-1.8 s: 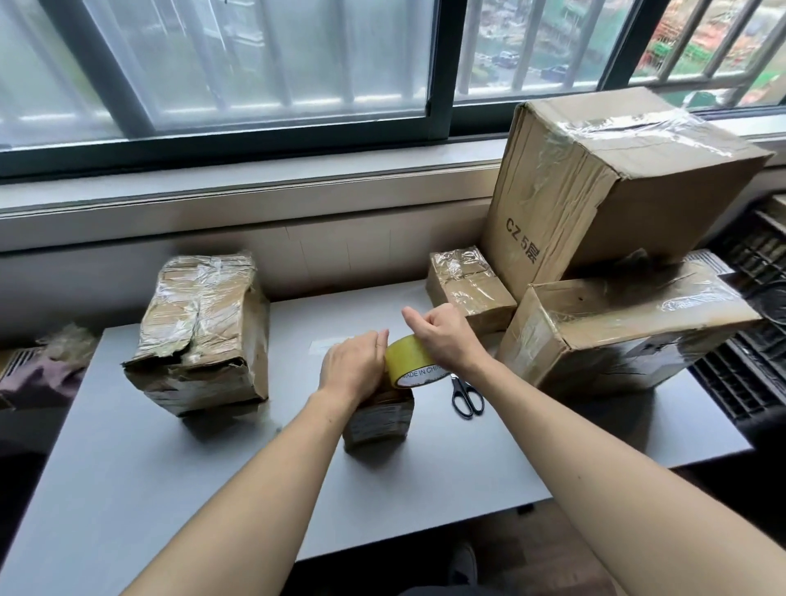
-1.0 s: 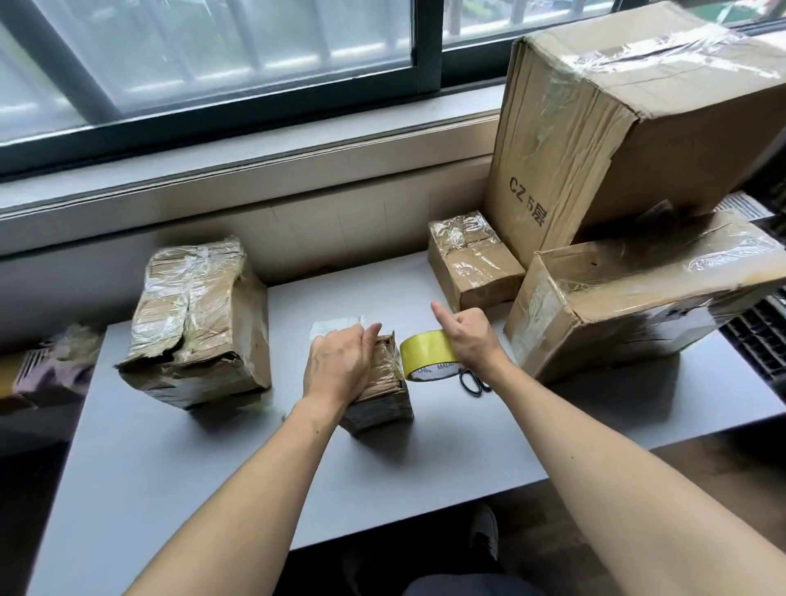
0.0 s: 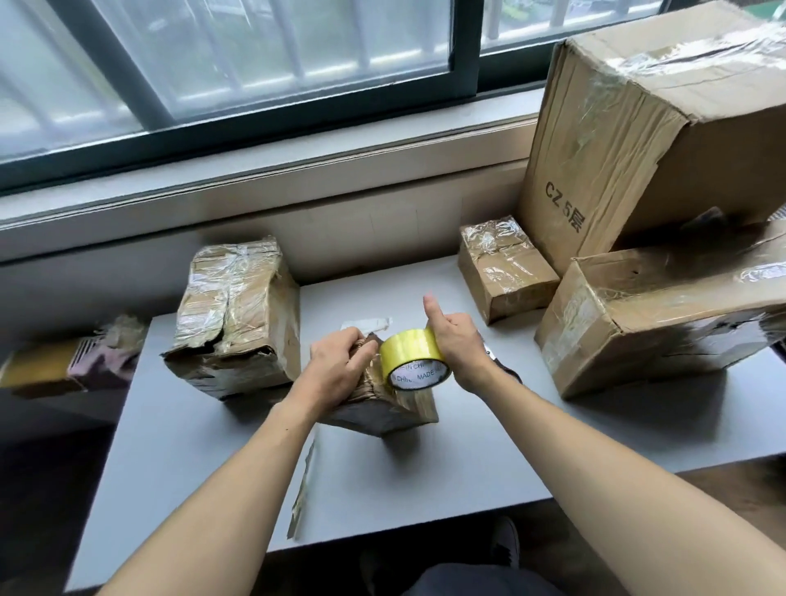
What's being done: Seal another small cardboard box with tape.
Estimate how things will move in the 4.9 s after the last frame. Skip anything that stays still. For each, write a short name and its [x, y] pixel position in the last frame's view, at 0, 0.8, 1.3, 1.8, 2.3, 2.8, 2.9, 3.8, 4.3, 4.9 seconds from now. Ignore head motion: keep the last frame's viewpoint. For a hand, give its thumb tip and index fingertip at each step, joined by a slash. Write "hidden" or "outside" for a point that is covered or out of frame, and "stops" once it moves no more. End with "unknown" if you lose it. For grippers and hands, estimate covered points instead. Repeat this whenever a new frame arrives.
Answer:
small cardboard box with shipping label: [381, 399] [417, 412] [419, 407] [432, 410] [401, 417] [395, 410] [396, 410] [398, 394] [382, 406] [368, 419]
yellow tape roll: [414, 360] [387, 381] [438, 376] [441, 373] [428, 378] [460, 388] [461, 388] [443, 339] [354, 366] [328, 393]
left hand: [374, 341]/[363, 357] [373, 379]/[377, 383] [392, 347]/[395, 341] [411, 354]/[407, 363] [384, 364]/[370, 393] [411, 341]/[396, 365] [438, 339]/[419, 362] [402, 299]/[384, 345] [353, 362]/[367, 363] [338, 397]/[343, 401]
right hand: [424, 297]/[443, 332] [379, 335]/[409, 361] [418, 333]/[450, 360] [450, 330]/[477, 357] [418, 336]/[446, 354] [449, 350]/[479, 370] [449, 349]/[480, 371] [445, 291]/[463, 313] [337, 306]/[368, 327] [313, 345]/[343, 356]

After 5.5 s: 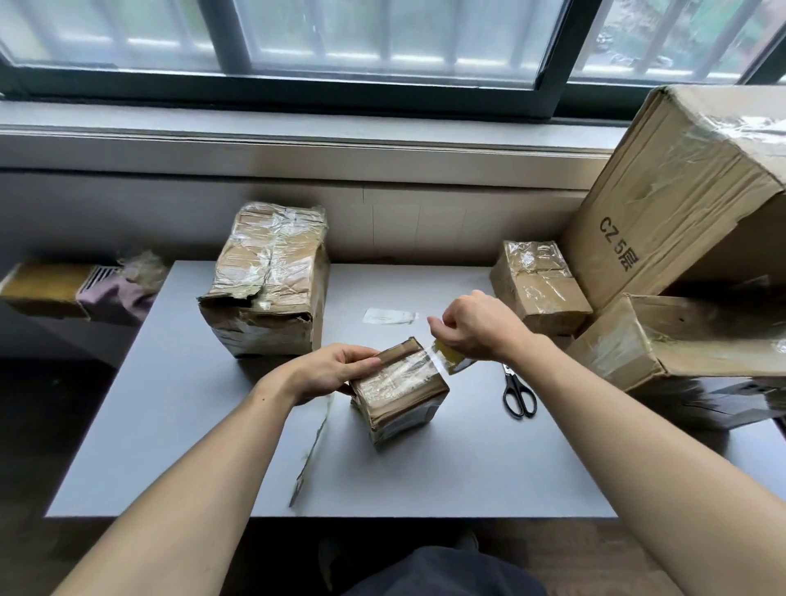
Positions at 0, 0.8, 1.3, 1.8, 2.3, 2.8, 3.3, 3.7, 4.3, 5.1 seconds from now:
small cardboard box with shipping label: [399, 390] [395, 402] [416, 404] [409, 411] [409, 417] [415, 414] [418, 419] [399, 410] stops
yellow tape roll: [452, 355] [438, 370] [452, 368] [387, 389] [409, 391] [431, 390] [428, 385] [409, 388] stops
black-handled scissors: [516, 388] [516, 388] [516, 388] [516, 388] [516, 388] [516, 388] [516, 388] [516, 388] [528, 350] [524, 325]
left hand: [381, 362]/[394, 367] [423, 328]/[393, 351] [405, 317]/[392, 355] [375, 380]/[368, 393] [385, 377]/[379, 395] [392, 360]/[387, 380] [392, 366]/[385, 375] [379, 329]/[368, 355] [466, 313]/[457, 330] [466, 299]/[455, 322]
right hand: [431, 316]/[471, 330] [426, 338]/[457, 367] [433, 319]/[468, 347] [372, 341]/[405, 366] [398, 349]/[426, 365] [412, 343]/[441, 371] [436, 341]/[453, 372] [454, 339]/[451, 351] [509, 361]/[507, 358] [485, 320]/[486, 320]

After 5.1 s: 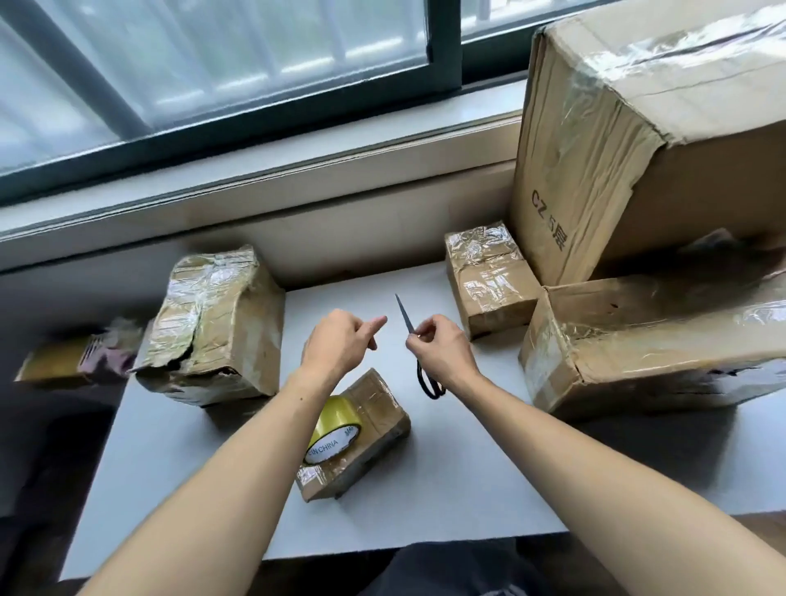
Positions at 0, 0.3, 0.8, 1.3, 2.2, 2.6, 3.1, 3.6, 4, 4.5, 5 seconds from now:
small cardboard box with shipping label: [354, 436] [354, 436] [354, 436] [354, 436] [368, 430] [353, 418] [344, 426] [322, 451] [339, 428] [328, 407] [328, 414]
yellow tape roll: [329, 430] [329, 430] [329, 430] [324, 434] [317, 407] [289, 407] [284, 381] [292, 417] [290, 384] [276, 362] [275, 354]
black-handled scissors: [419, 351] [367, 354] [233, 377] [285, 430] [381, 431] [371, 429] [350, 442] [337, 454] [360, 426] [365, 408] [346, 403]
left hand: [381, 322]/[374, 348] [361, 315]/[369, 330] [265, 312]/[274, 322] [313, 443]/[305, 438] [297, 400]/[310, 397] [261, 406]/[284, 389] [264, 374]/[271, 370] [282, 410]/[293, 400] [284, 396]/[290, 369] [280, 360]/[273, 349] [277, 350]/[275, 335]
right hand: [412, 337]/[415, 336] [362, 324]/[369, 327] [283, 381]/[285, 356] [302, 415]/[328, 408] [365, 405]/[405, 396] [347, 405]/[374, 403] [337, 415]/[341, 419] [333, 440]/[350, 439] [366, 430]/[384, 421] [386, 423]/[393, 380] [363, 409]/[363, 368]

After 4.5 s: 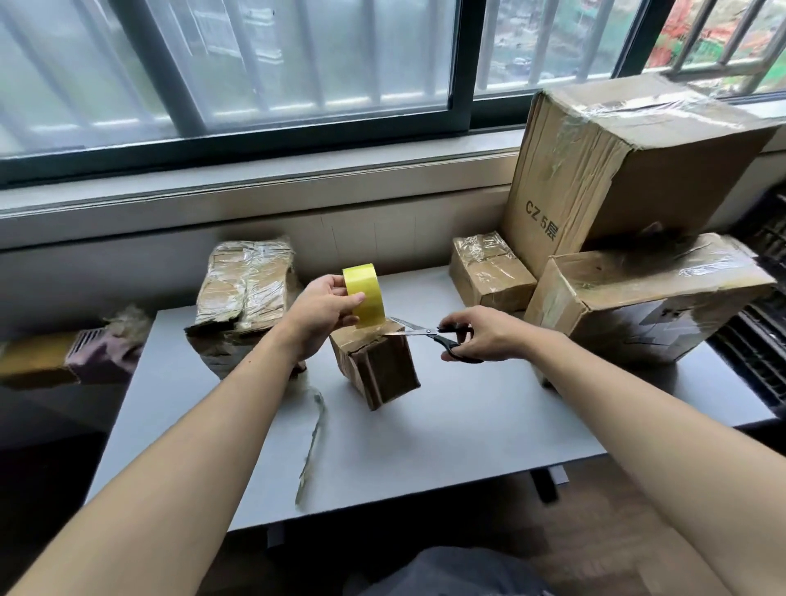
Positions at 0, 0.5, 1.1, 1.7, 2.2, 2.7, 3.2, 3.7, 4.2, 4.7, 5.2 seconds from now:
small cardboard box with shipping label: [375, 361] [381, 361] [369, 356] [364, 374] [388, 389] [401, 391] [401, 391] [401, 391] [401, 391] [373, 371] [356, 359]
yellow tape roll: [364, 295] [372, 282] [366, 282] [370, 292] [355, 298] [362, 293] [419, 296] [432, 323] [432, 333] stops
black-handled scissors: [432, 334] [418, 329] [411, 326] [404, 354] [409, 344] [435, 332] [456, 319] [463, 333] [467, 339] stops
left hand: [364, 296]/[360, 285] [370, 281]/[369, 269] [364, 277]/[365, 268] [365, 289]/[366, 279] [355, 297]/[351, 288] [362, 302]/[356, 285] [414, 310]/[421, 299] [426, 333]/[441, 324] [404, 321]/[404, 312] [360, 345]/[330, 336] [346, 358]/[331, 360]
right hand: [442, 355]/[440, 328] [424, 343]/[416, 318] [413, 344]/[411, 326] [412, 369]/[412, 358] [417, 352]/[417, 326] [447, 348]/[446, 352] [474, 329]/[465, 331] [483, 343]/[477, 343] [421, 328]/[439, 341] [387, 338]/[398, 357] [370, 337]/[369, 361]

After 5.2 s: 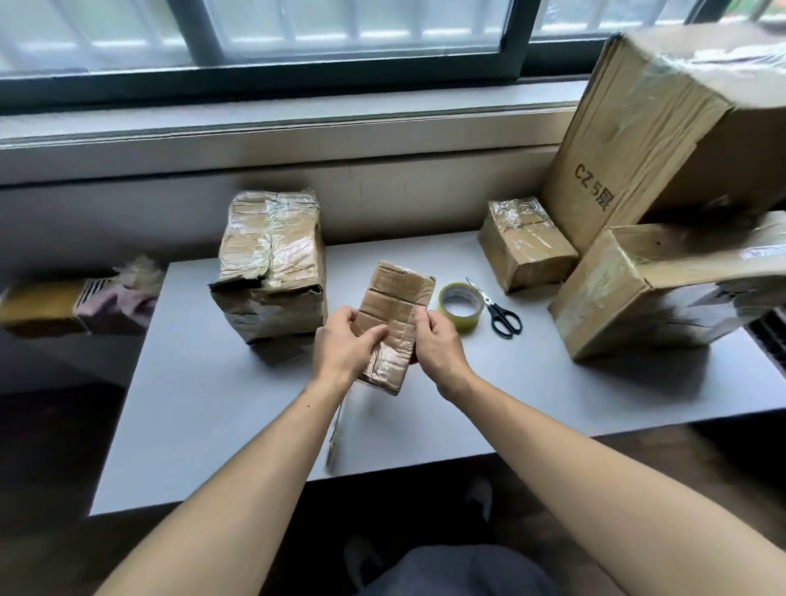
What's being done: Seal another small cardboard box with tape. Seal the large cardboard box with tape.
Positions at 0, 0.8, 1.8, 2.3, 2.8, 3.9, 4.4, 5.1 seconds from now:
small cardboard box with shipping label: [393, 326] [415, 313] [414, 318] [403, 315] [412, 312] [399, 284] [436, 281] [524, 209]
left hand: [384, 325]/[367, 325] [413, 292]/[410, 303] [395, 274]/[387, 312] [403, 284]/[370, 297] [380, 276]/[364, 281] [346, 252]/[343, 286] [397, 251]/[409, 230] [528, 212]/[529, 191]
right hand: [412, 304]/[408, 329] [447, 270]/[426, 305] [438, 277]/[428, 302] [462, 278]/[440, 295] [446, 284]/[433, 292] [453, 246]/[431, 265] [512, 259]/[462, 289] [553, 202]/[533, 248]

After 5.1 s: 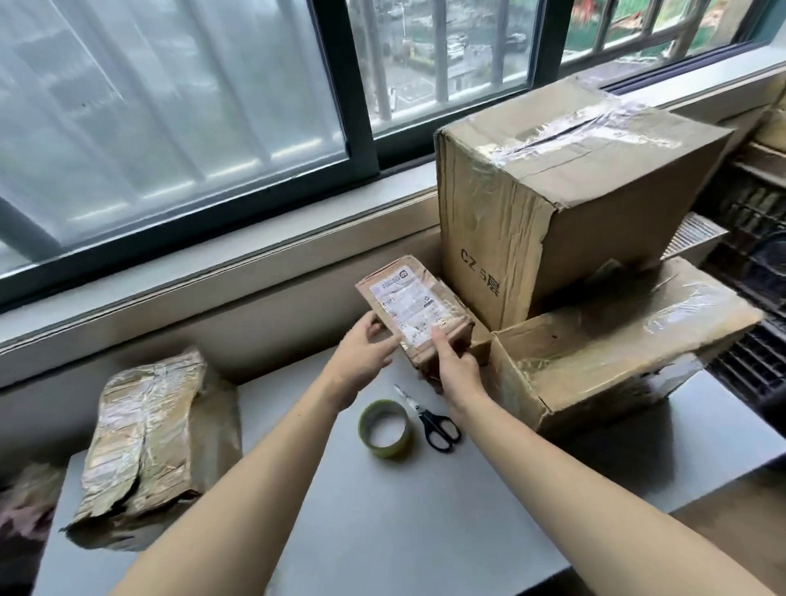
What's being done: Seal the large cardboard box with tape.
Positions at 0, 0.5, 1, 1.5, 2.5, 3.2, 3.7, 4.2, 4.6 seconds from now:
small cardboard box with shipping label: [415, 313] [437, 304] stops
crumpled cardboard box with torn flaps: [154, 449] [154, 449] [154, 449] [167, 446] [283, 460] [294, 472] [272, 470] [282, 463] [280, 463]
left hand: [405, 337]/[401, 311] [407, 340]/[411, 328] [194, 416]/[204, 403] [107, 500]/[117, 476] [187, 460]/[200, 470] [232, 516]/[239, 507] [231, 517]/[236, 528] [295, 530]/[276, 564] [309, 523]/[307, 453]
right hand: [429, 318]/[440, 349] [434, 335]/[429, 356] [291, 408]/[284, 419] [157, 481]/[184, 446] [273, 469]/[291, 419] [318, 479]/[303, 462] [295, 489]/[289, 472] [323, 514]/[319, 503] [328, 516]/[322, 503]

